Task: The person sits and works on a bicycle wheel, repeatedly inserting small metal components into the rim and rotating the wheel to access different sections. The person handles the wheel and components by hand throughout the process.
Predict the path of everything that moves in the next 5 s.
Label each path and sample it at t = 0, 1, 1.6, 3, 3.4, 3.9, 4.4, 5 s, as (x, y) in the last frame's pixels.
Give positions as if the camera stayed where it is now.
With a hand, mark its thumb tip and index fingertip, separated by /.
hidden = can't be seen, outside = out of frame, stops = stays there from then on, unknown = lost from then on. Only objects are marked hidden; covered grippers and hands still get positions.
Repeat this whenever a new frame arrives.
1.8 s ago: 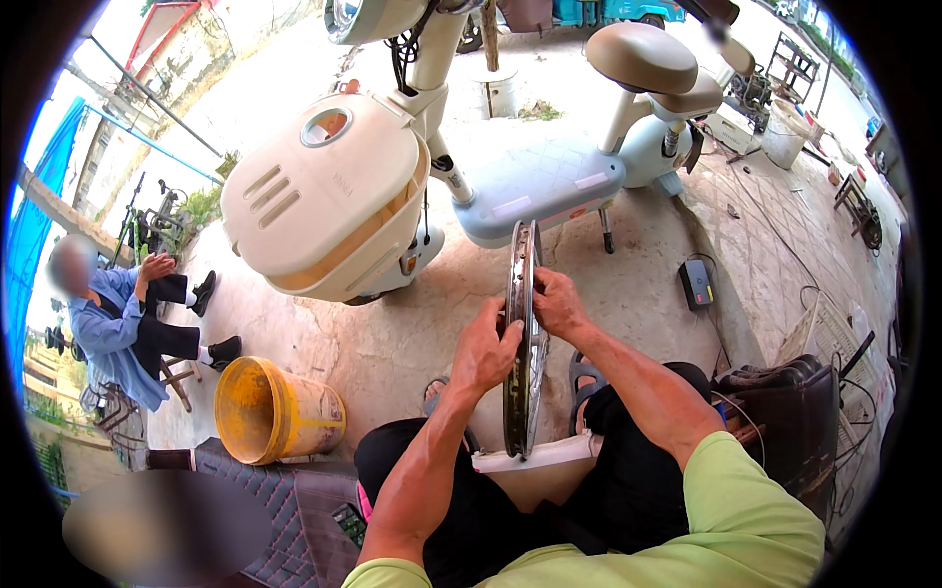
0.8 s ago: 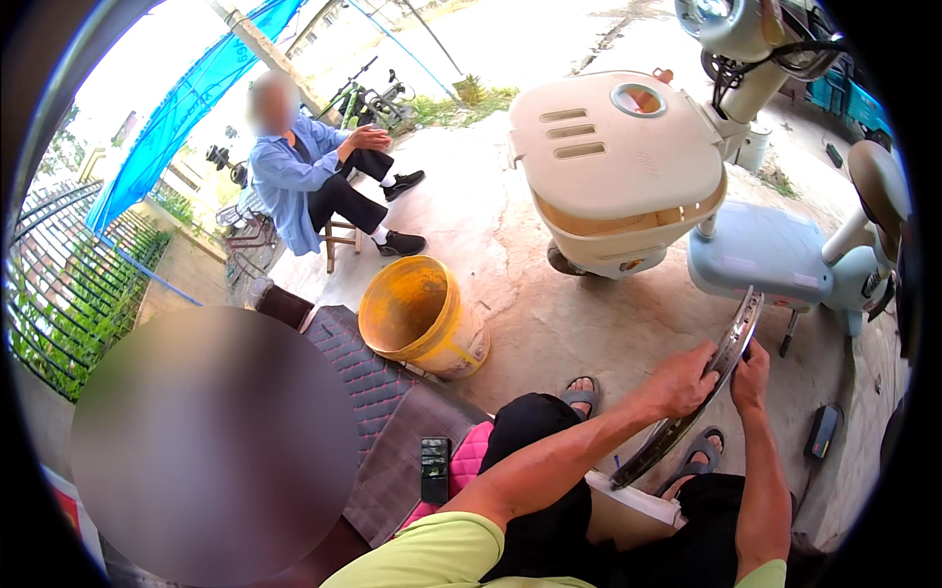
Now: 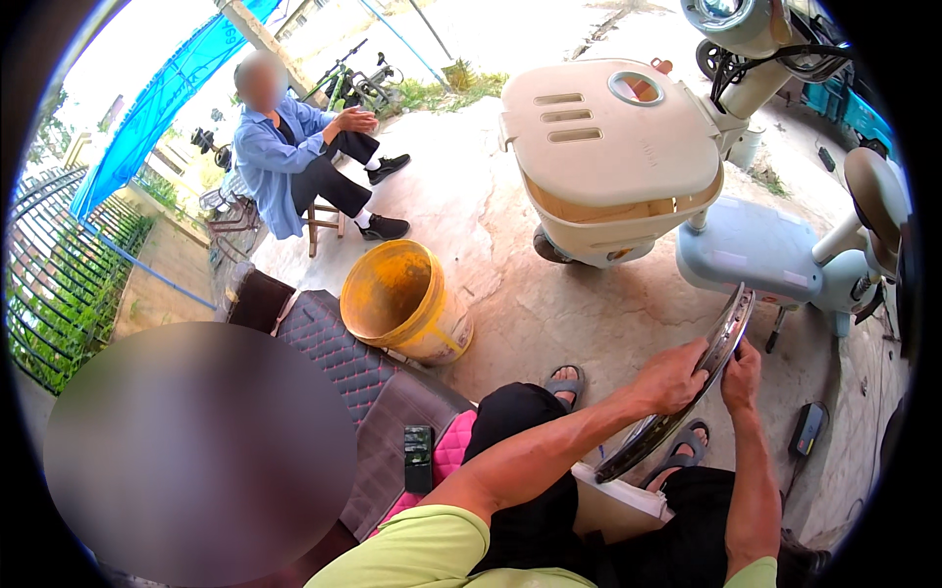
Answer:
left hand: (702, 372)/(698, 357) (704, 370)/(700, 356) (704, 369)/(702, 353) (704, 371)/(704, 354) (705, 373)/(703, 355) (706, 373)/(704, 356) (706, 374)/(705, 356) (616, 474)/(611, 452)

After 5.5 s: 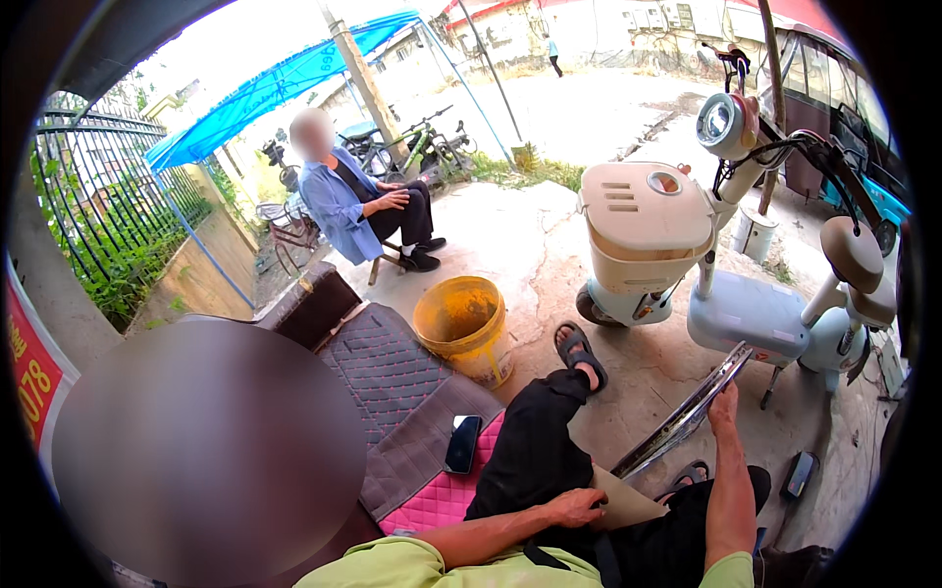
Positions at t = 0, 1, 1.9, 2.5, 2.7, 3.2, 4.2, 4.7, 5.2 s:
silver spoked bicycle wheel rim: (686, 416) (685, 424) (687, 422) (683, 416) (685, 421) (702, 406) (691, 416) (699, 399) (703, 396)
left hand: (602, 512)/(603, 501) (610, 517)/(610, 511) (616, 519)/(616, 512) (622, 526)/(618, 520) (626, 529)/(623, 522) (666, 436)/(669, 417) (671, 419)/(670, 385) (677, 424)/(677, 388) (677, 424)/(678, 389)
right hand: (715, 381)/(712, 371) (715, 395)/(715, 384) (723, 390)/(720, 382) (710, 390)/(710, 378) (715, 393)/(718, 379) (712, 394)/(713, 384) (698, 471)/(705, 475) (658, 542)/(660, 543) (713, 450)/(717, 443)

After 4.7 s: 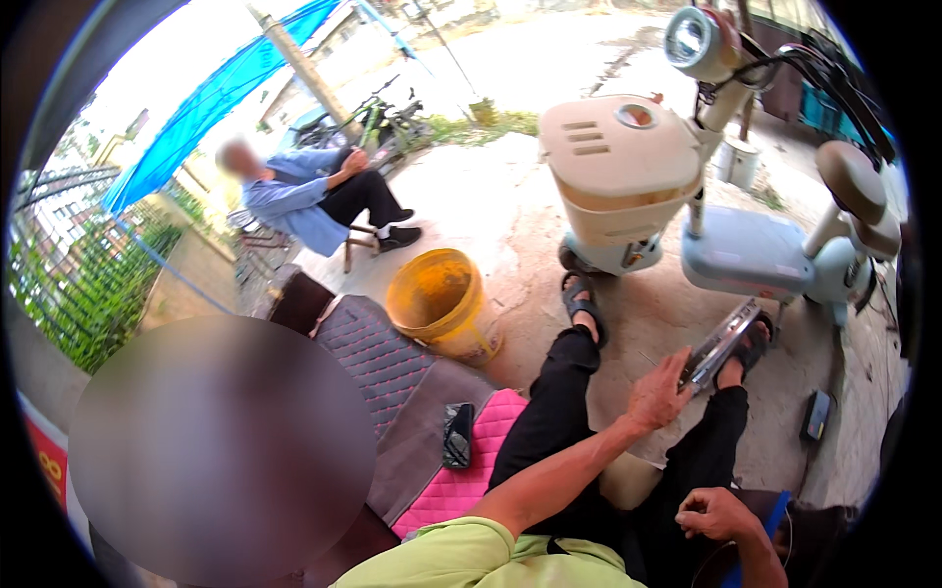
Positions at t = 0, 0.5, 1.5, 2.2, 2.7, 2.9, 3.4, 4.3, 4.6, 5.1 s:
silver spoked bicycle wheel rim: (709, 357) (713, 353) (715, 351) (713, 353) (709, 351) (717, 350) (713, 354) (714, 354) (712, 348) (689, 353)
left hand: (688, 387)/(683, 347) (688, 387)/(685, 348) (688, 386)/(684, 354) (685, 388)/(680, 355) (682, 385)/(677, 353) (689, 385)/(685, 353) (682, 387)/(679, 357) (683, 385)/(680, 357) (685, 380)/(681, 356) (669, 373)/(661, 350)
right hand: (679, 520)/(681, 520) (729, 410)/(733, 401) (753, 405)/(753, 408) (752, 407)/(753, 398) (749, 412)/(744, 412) (754, 427)/(752, 420) (718, 435)/(716, 422) (719, 362)/(719, 359) (707, 360)/(704, 364) (707, 337)/(704, 331)

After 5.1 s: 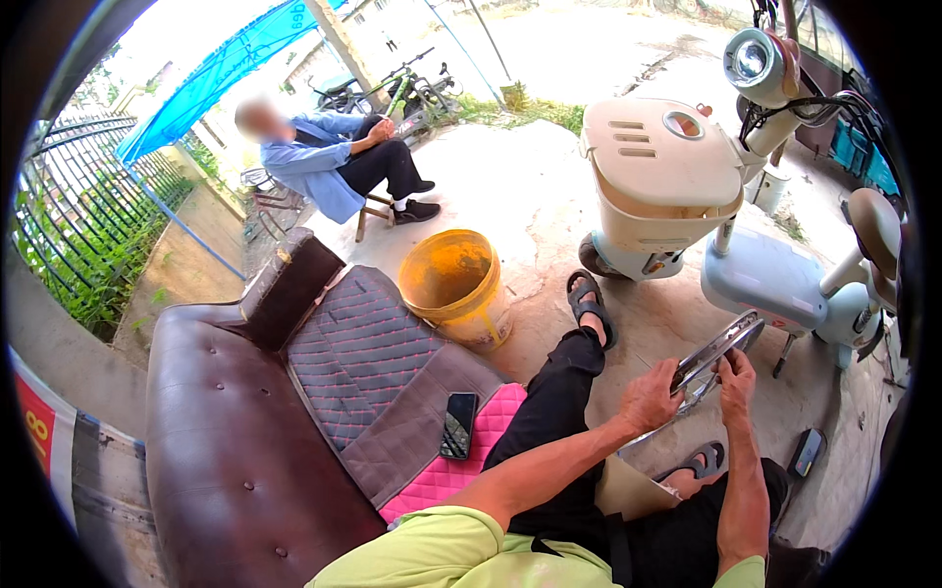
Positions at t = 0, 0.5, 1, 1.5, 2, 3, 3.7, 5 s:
left hand: (679, 389)/(675, 364) (686, 383)/(680, 364) (730, 351)/(713, 344) (735, 343)/(729, 338) (736, 348)/(726, 347) (720, 344)/(725, 325) (717, 342)/(722, 328) (713, 348)/(717, 333)
right hand: (719, 357)/(717, 351) (720, 353)/(719, 346) (732, 348)/(729, 338) (746, 349)/(746, 337) (747, 340)/(741, 333) (713, 369)/(714, 364) (723, 353)/(721, 348) (729, 353)/(724, 349)

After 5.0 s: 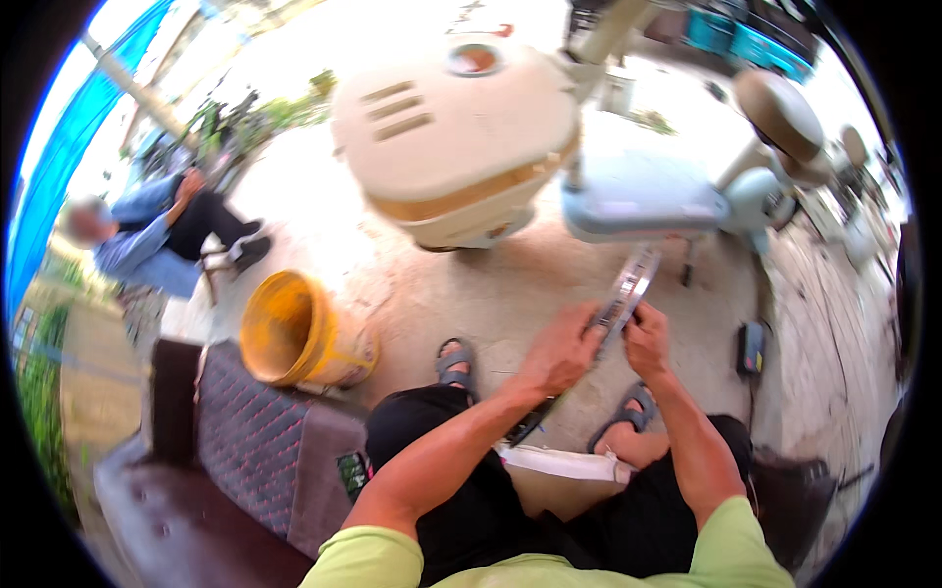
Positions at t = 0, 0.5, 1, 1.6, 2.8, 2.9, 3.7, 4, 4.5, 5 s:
right hand: (622, 314)/(614, 311) (616, 313)/(607, 310) (608, 334)/(603, 327) (614, 327)/(612, 318) (597, 329)/(593, 319) (597, 329)/(592, 318) (592, 341)/(588, 330) stops

